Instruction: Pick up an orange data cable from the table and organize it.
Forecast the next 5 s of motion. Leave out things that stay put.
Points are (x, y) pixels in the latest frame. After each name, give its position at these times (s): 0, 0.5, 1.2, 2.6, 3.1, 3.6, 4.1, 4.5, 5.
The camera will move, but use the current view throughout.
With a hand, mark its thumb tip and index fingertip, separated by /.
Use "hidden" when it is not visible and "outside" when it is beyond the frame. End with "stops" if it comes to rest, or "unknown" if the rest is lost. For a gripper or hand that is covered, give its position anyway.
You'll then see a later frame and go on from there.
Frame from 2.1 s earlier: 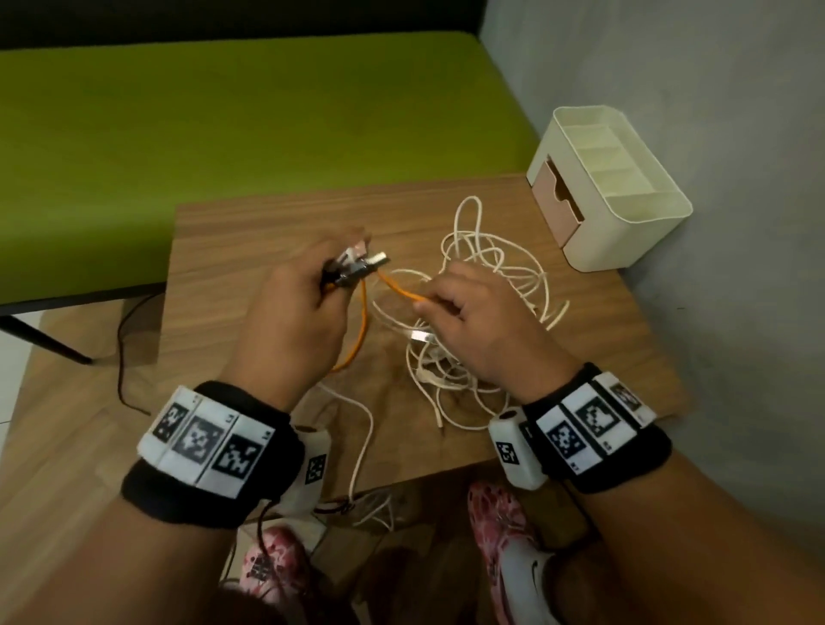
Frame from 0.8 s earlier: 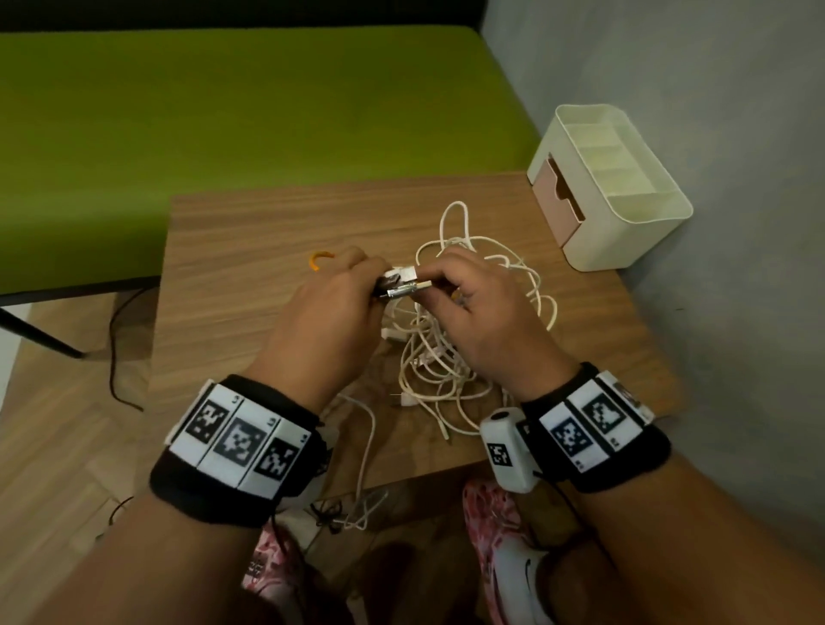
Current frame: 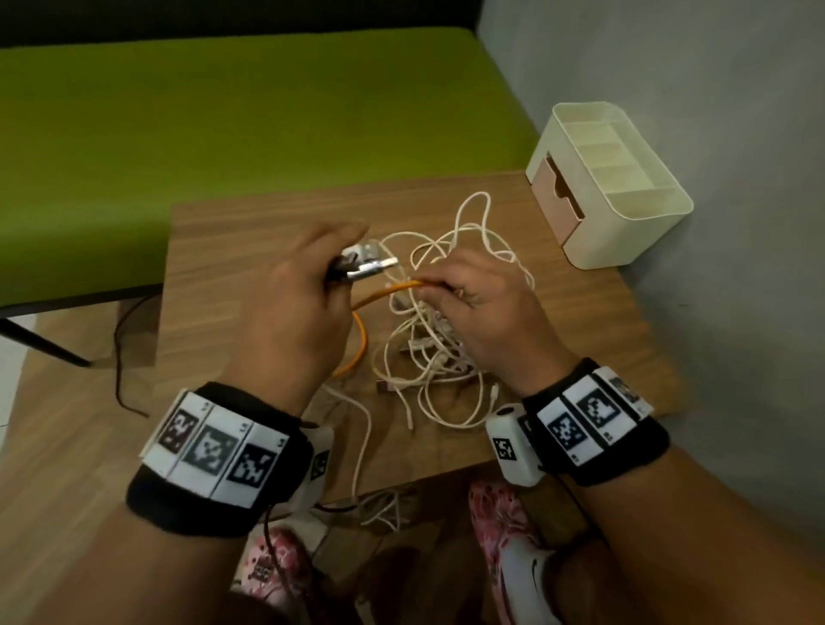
bunch of orange, black and white data cables: (353, 277) (373, 258) (370, 270) (402, 293) (298, 246) (336, 269) (352, 261) (354, 273) (314, 351)
tangle of white data cables: (445, 316) (437, 309) (424, 320) (421, 322) (407, 306) (413, 324) stops
left hand: (341, 275)/(368, 229) (371, 261)/(398, 267) (390, 267)/(400, 291) (388, 305)/(411, 302) (327, 216)/(340, 238) (369, 254)/(381, 282) (379, 248)/(390, 265) (372, 258)/(388, 283) (334, 237)/(331, 282)
right hand: (422, 283)/(417, 267) (418, 318)/(436, 249) (412, 289)/(410, 271) (417, 301)/(419, 298) (415, 347)/(424, 350) (423, 270)/(420, 268) (436, 268)/(432, 271) (489, 242)/(484, 262) (493, 441)/(473, 436)

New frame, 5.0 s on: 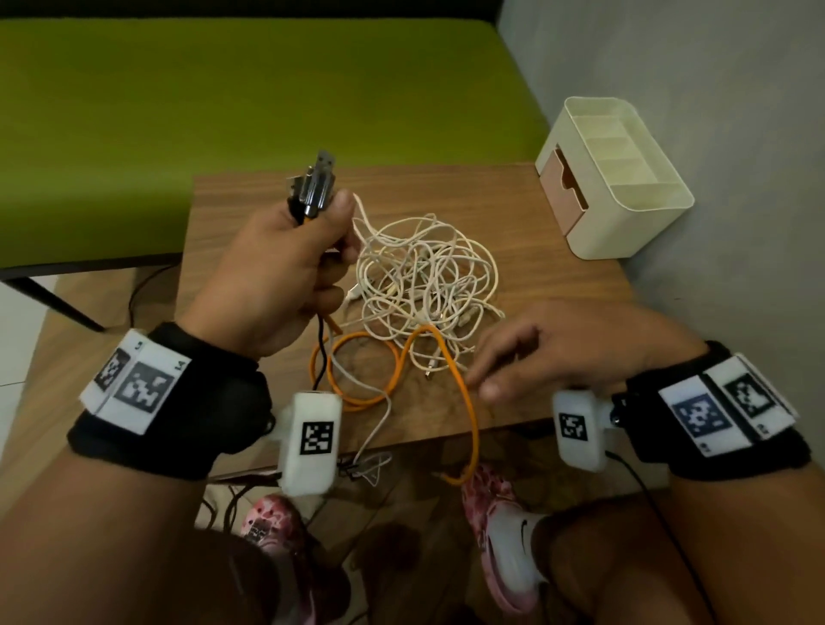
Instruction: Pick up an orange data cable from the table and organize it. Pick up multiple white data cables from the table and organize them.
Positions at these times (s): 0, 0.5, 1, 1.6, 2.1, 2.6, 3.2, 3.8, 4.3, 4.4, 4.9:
bunch of orange, black and white data cables: (325, 303) (331, 301) (356, 306) (381, 321) (360, 309) (384, 308) (382, 304) (401, 241) (448, 248) (451, 249) (395, 255)
tangle of white data cables: (423, 281) (423, 281) (423, 281) (423, 281) (423, 281) (423, 281) (427, 250) (440, 237) (415, 234) (415, 233) (446, 238)
left hand: (348, 199)/(344, 239) (337, 239)/(349, 261) (374, 299)/(379, 314) (420, 328)/(438, 326) (369, 260)/(389, 287) (398, 275)/(425, 291) (394, 271)/(423, 287) (413, 237)/(424, 239) (460, 251)/(471, 233) (466, 257)/(473, 236) (406, 214)/(431, 222)
right hand: (482, 392)/(466, 392) (322, 418)/(317, 403) (398, 287)/(387, 248) (397, 299)/(390, 286) (446, 420)/(430, 414) (449, 348)/(430, 334) (452, 330)/(471, 326) (479, 242)/(479, 254) (478, 233)/(477, 237) (479, 231)/(479, 233) (443, 296)/(445, 300)

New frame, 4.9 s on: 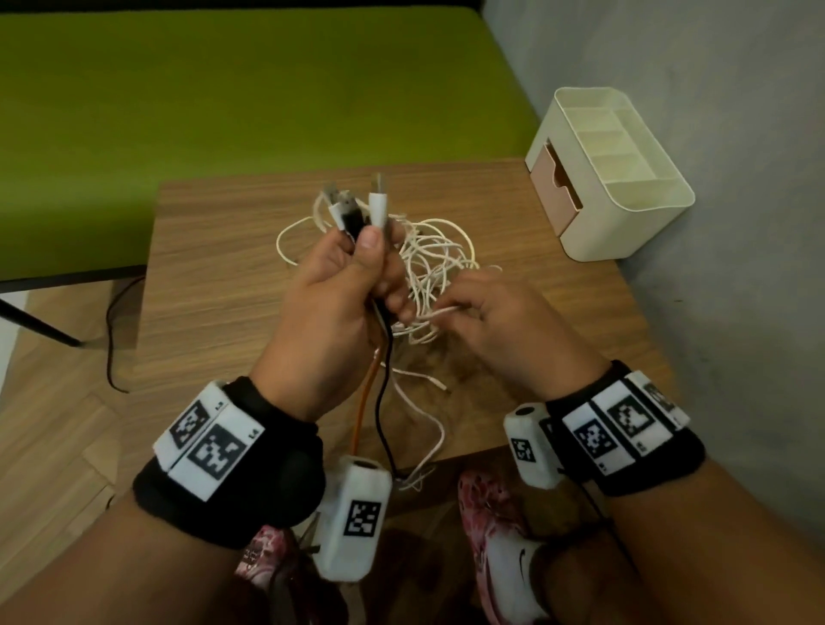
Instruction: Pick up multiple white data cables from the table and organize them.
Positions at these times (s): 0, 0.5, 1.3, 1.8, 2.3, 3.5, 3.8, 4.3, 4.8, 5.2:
bunch of orange, black and white data cables: (367, 277) (387, 274) (359, 266) (394, 296) (271, 240) (350, 288) (399, 287) (278, 242) (351, 258) (406, 285)
tangle of white data cables: (419, 264) (391, 251) (408, 275) (396, 258) (409, 286) (417, 302) (416, 319) (444, 299) (442, 311) (446, 318)
left hand: (379, 230)/(407, 238) (438, 305)/(414, 306) (403, 260)/(393, 273) (425, 309)/(426, 296) (344, 220)/(344, 244) (367, 293)/(363, 298) (422, 300)/(423, 314) (331, 225)/(342, 262) (373, 250)/(383, 229) (415, 294)/(419, 311)
right hand: (427, 314)/(430, 317) (429, 300)/(432, 291) (421, 314)/(442, 338) (425, 311)/(439, 321) (449, 284)/(457, 311) (441, 272)/(443, 282) (425, 286)/(422, 285) (444, 276)/(450, 291) (428, 287)/(422, 290) (428, 282)/(423, 288)

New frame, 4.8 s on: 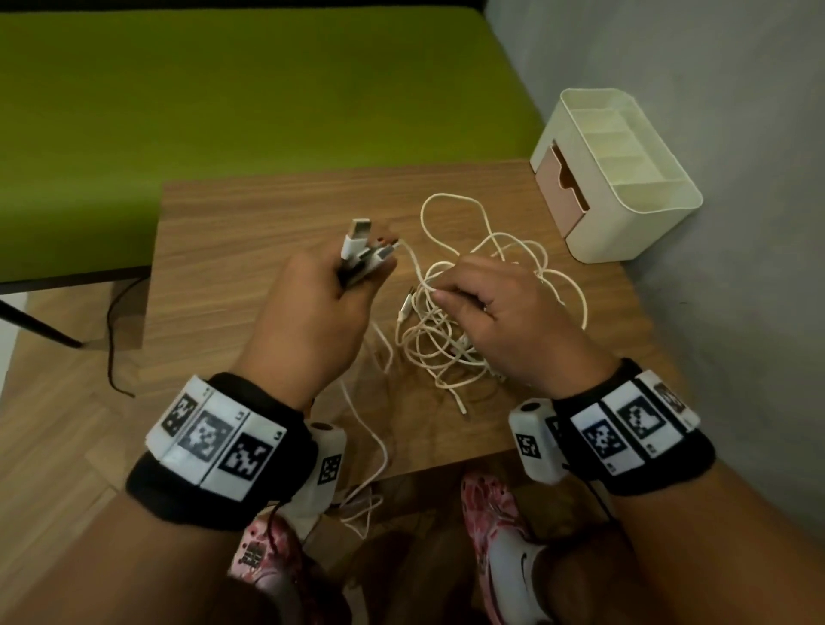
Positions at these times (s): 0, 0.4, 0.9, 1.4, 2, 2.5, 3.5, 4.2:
bunch of orange, black and white data cables: (361, 262) (416, 288) (305, 260) (410, 279) (307, 256) (401, 274) (376, 270) (325, 257)
tangle of white data cables: (458, 316) (462, 324) (451, 311) (448, 329) (442, 309) (428, 321) (445, 323) (436, 307)
left hand: (384, 253)/(393, 232) (426, 297)/(430, 315) (339, 257)/(350, 290) (420, 287)/(417, 294) (345, 245)/(351, 283) (395, 285)/(401, 296) (376, 276)/(397, 241) (377, 244)/(380, 277)
right hand: (438, 290)/(431, 293) (439, 285)/(433, 291) (458, 264)/(446, 267) (440, 265)/(429, 263) (458, 251)/(440, 248) (432, 268)/(417, 262) (441, 269)/(429, 262) (451, 263)/(447, 266)

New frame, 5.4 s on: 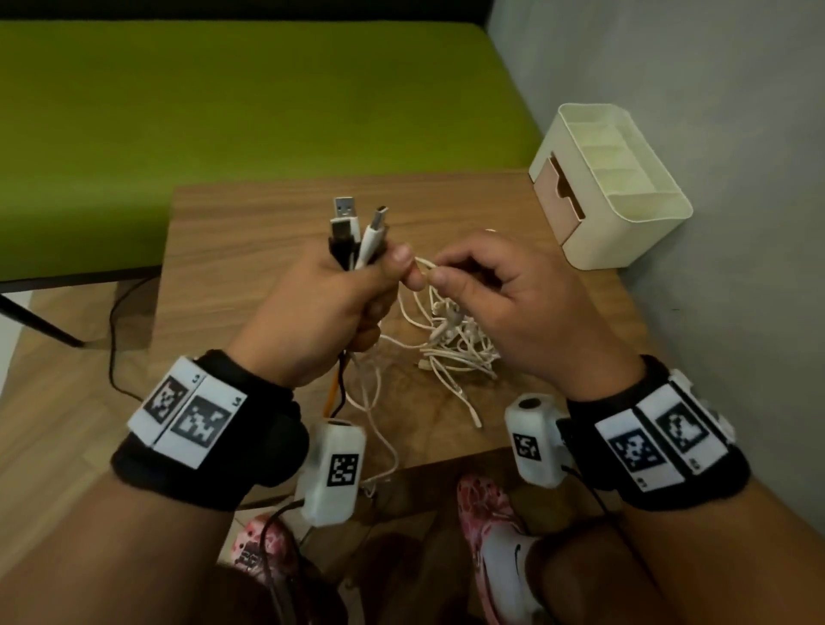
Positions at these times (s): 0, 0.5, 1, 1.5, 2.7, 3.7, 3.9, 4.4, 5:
bunch of orange, black and white data cables: (351, 260) (594, 402) (822, 526) outside outside outside outside outside (549, 460)
tangle of white data cables: (454, 332) (499, 322) stops
left hand: (409, 247)/(415, 282) (686, 386)/(684, 362) outside unknown
right hand: (433, 271)/(430, 268) (615, 487)/(624, 500) outside/(599, 596) outside/(726, 540) outside outside outside (751, 621)/(765, 564) (580, 415)/(604, 402)

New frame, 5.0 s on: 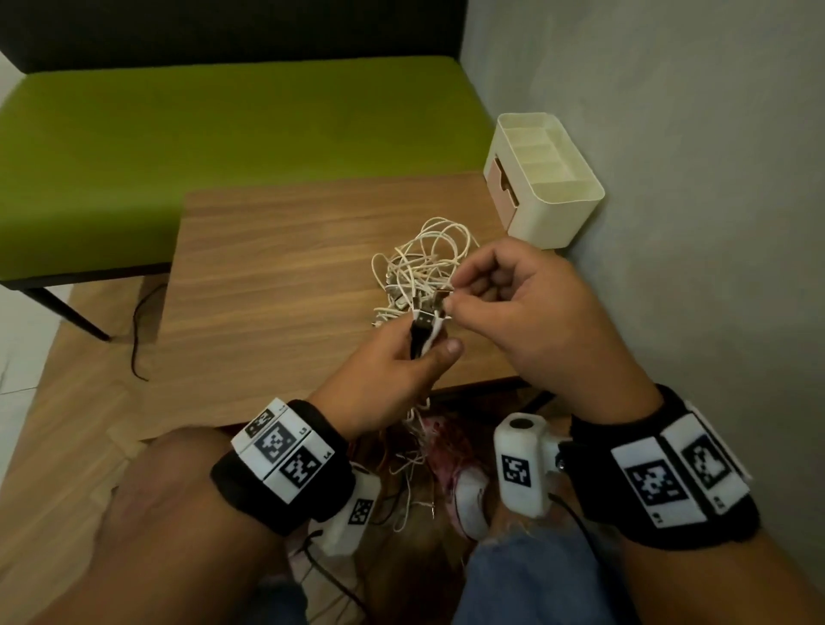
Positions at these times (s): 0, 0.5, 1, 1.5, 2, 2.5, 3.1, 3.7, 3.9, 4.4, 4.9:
bunch of orange, black and white data cables: (423, 335) (371, 282) (349, 270) (336, 259) (337, 255) (319, 243) (317, 250) (332, 256) (323, 248) (345, 246) (350, 238)
tangle of white data cables: (420, 267) (420, 267) (420, 267) (420, 267) (403, 242) (401, 229) (401, 251) (413, 243) (416, 234) (401, 246) (401, 238)
left hand: (462, 339)/(454, 351) (399, 265)/(407, 280) (363, 240)/(355, 266) (348, 233)/(344, 258) (350, 232)/(344, 257) (332, 221)/(326, 249) (331, 223)/(326, 251) (346, 230)/(338, 255) (342, 229)/(332, 253) (349, 224)/(367, 240) (371, 223)/(383, 240)
right hand: (440, 301)/(449, 286) (386, 259)/(371, 229) (419, 283)/(437, 298) (386, 310)/(382, 309) (384, 308)/(386, 264) (419, 229)/(427, 220) (415, 248)/(411, 239) (365, 310)/(355, 310) (369, 285)/(361, 286) (389, 231)/(388, 219) (371, 243)/(371, 236)

